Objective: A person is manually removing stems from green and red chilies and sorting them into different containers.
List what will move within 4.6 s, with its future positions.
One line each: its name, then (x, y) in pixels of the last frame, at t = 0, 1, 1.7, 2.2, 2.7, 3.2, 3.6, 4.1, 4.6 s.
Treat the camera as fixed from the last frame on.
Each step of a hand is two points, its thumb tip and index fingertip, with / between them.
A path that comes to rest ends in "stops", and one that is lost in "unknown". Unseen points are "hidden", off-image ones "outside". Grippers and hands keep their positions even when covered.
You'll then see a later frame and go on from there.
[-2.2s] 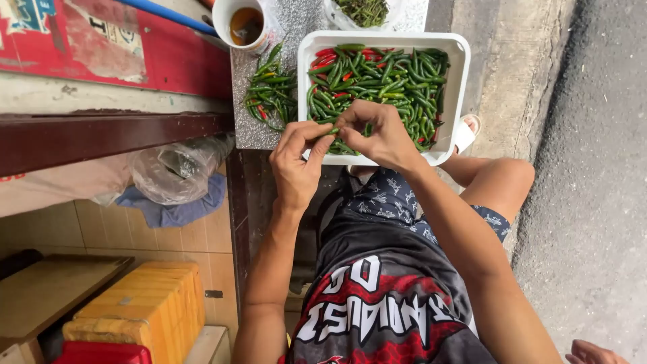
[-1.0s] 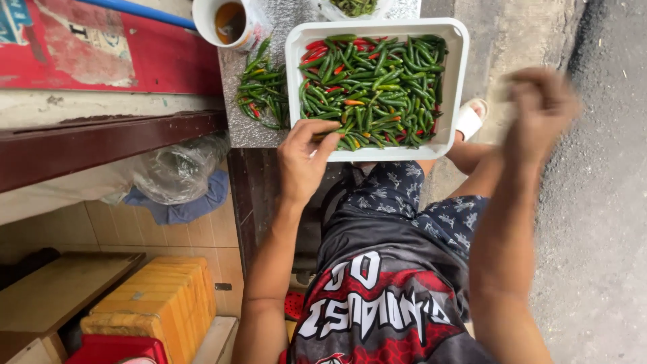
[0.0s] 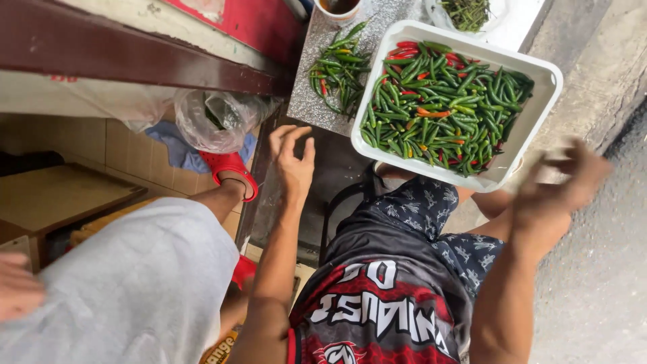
green chili: hidden hidden (436, 148) (481, 194) (561, 269) (593, 347) (562, 318) (550, 344) (577, 307)
left hand: (308, 138)/(309, 130) (307, 97)/(306, 93) (429, 147)/(433, 132) (478, 191)/(482, 182) (553, 274)/(558, 253) (603, 360)/(610, 347) (556, 318)/(567, 315) (526, 308)/(530, 304) (579, 309)/(584, 300)
right hand: (554, 151)/(570, 139) (323, 120)/(319, 111) (437, 153)/(439, 146) (483, 203)/(491, 196) (563, 287)/(570, 282) (585, 343)/(587, 341) (557, 323)/(567, 314) outside (586, 358)/(588, 358)

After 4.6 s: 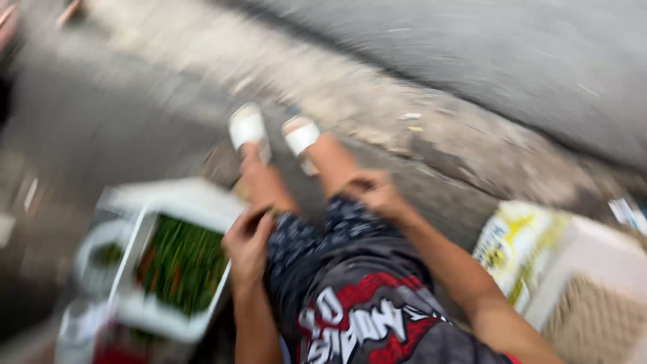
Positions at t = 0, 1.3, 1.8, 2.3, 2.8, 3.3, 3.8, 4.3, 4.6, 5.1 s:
left hand: (270, 215)/(267, 207) (165, 273)/(144, 273) outside (99, 362)/(93, 362) outside outside outside outside outside outside
right hand: (341, 188)/(342, 185) (67, 276)/(77, 273) (68, 359)/(75, 353) (95, 347)/(99, 345) outside outside outside outside outside outside

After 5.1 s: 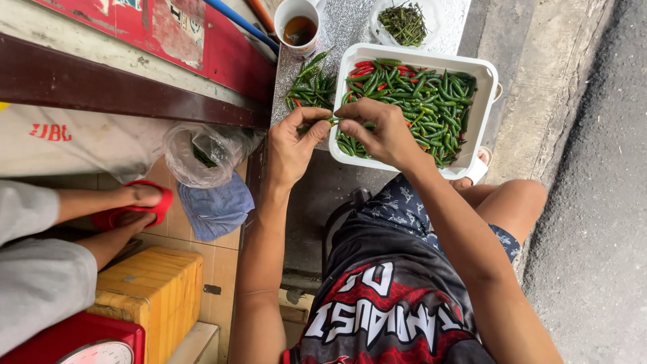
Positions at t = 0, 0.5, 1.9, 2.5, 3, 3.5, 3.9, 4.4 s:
green chili: (333, 120) (333, 121) (409, 125) hidden hidden hidden hidden hidden
green chili: hidden hidden hidden hidden hidden (296, 80) (345, 79) (329, 114)
left hand: (328, 120)/(327, 111) (327, 120)/(326, 112) (414, 130)/(417, 120) (335, 139)/(337, 119) (278, 126)/(280, 116) (288, 109)/(292, 95) (306, 103)/(309, 100) (336, 120)/(335, 99)
right hand: (340, 123)/(337, 114) (341, 119)/(338, 125) (459, 127)/(453, 131) (408, 23)/(412, 31) (306, 89)/(310, 86) (299, 79)/(299, 74) (353, 84)/(346, 73) (341, 114)/(337, 110)

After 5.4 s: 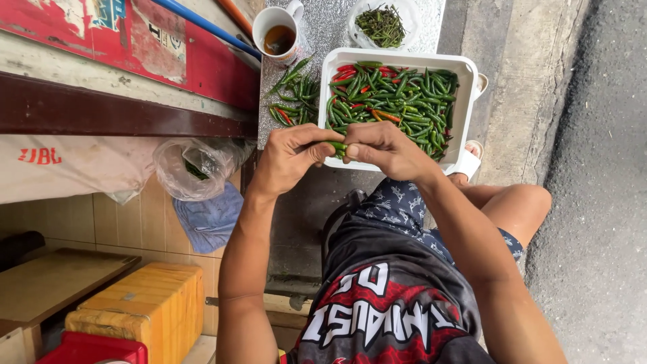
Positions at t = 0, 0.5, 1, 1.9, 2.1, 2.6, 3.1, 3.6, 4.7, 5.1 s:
green chili: (338, 148) (399, 115) hidden hidden hidden hidden hidden hidden hidden hidden
long green chili: hidden hidden hidden (252, 116) (257, 153) (269, 144) (300, 136) (319, 140) hidden hidden
green chili: hidden hidden hidden hidden hidden (289, 112) (315, 141) (346, 149) hidden hidden
left hand: (334, 144)/(340, 137) (400, 120)/(406, 109) (306, 130)/(307, 120) (253, 129)/(237, 115) (257, 165)/(259, 153) (277, 149)/(279, 139) (318, 146)/(315, 133) (334, 140)/(338, 135) (371, 145)/(371, 133) (261, 136)/(257, 128)
right hand: (348, 146)/(344, 160) (427, 105)/(419, 106) (383, 15)/(390, 27) (289, 107)/(290, 105) (280, 102)/(282, 101) (292, 117)/(287, 101) (318, 143)/(320, 134) (360, 152)/(355, 138) (415, 54)/(427, 78) (389, 11)/(388, 14)

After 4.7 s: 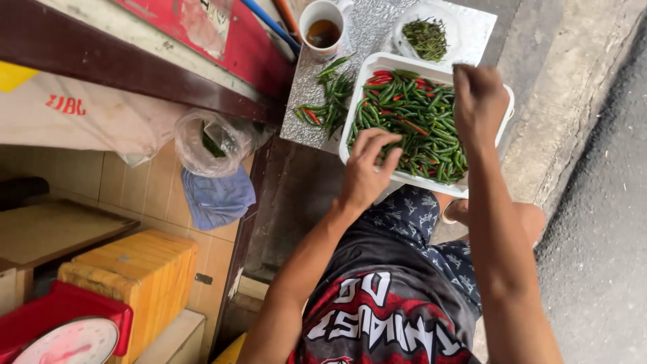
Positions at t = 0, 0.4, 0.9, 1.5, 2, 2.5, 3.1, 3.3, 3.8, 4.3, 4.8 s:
green chili: hidden hidden hidden (305, 113) (393, 141) (400, 154) (397, 157) (394, 174) (414, 129) hidden hidden
left hand: (399, 151)/(401, 139) (288, 122)/(286, 114) (296, 123)/(285, 113) (312, 113)/(304, 110) (390, 147)/(391, 137) (401, 154)/(398, 146) (396, 153)/(396, 148) (386, 166)/(391, 166) (420, 134)/(421, 129) (399, 148)/(404, 142) (285, 136)/(285, 132)
right hand: (459, 70)/(465, 95) (439, 22)/(438, 25) (303, 99)/(294, 93) (380, 133)/(384, 123) (396, 146)/(400, 136) (414, 157)/(411, 152) (399, 163)/(401, 164) (402, 176)/(403, 188) (465, 179)/(454, 174) (453, 75)/(444, 77) (327, 113)/(329, 112)

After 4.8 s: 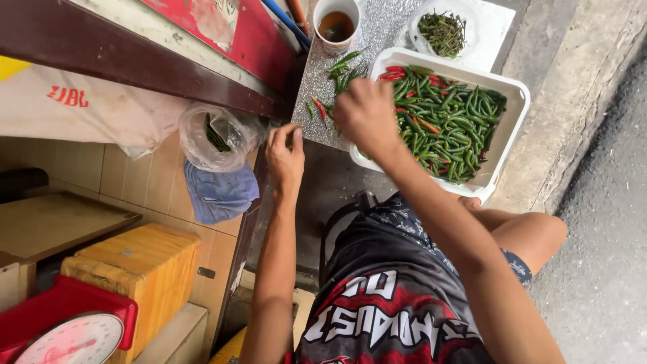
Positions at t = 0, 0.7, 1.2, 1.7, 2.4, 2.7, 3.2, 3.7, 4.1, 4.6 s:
red chili: (320, 108) (338, 84) (366, 143) hidden hidden hidden (408, 171) (459, 127) (451, 125) hidden
small green chili: (309, 110) (310, 112) (367, 129) (401, 143) (399, 143) (400, 165) (414, 164) hidden hidden hidden
left hand: (298, 131)/(298, 127) (312, 118)/(307, 113) (365, 131)/(371, 124) (401, 145)/(408, 135) (405, 142)/(411, 137) (405, 163)/(411, 160) (419, 166)/(423, 160) (463, 143)/(463, 131) (319, 107)/(320, 101) (342, 76)/(339, 66)
right hand: (343, 108)/(346, 107) (337, 103)/(341, 96) (381, 142)/(387, 141) (421, 150)/(419, 136) (412, 149)/(412, 140) (417, 171)/(416, 181) (452, 171)/(436, 173) (479, 90)/(480, 84) (454, 35)/outside (454, 106)/(459, 85)

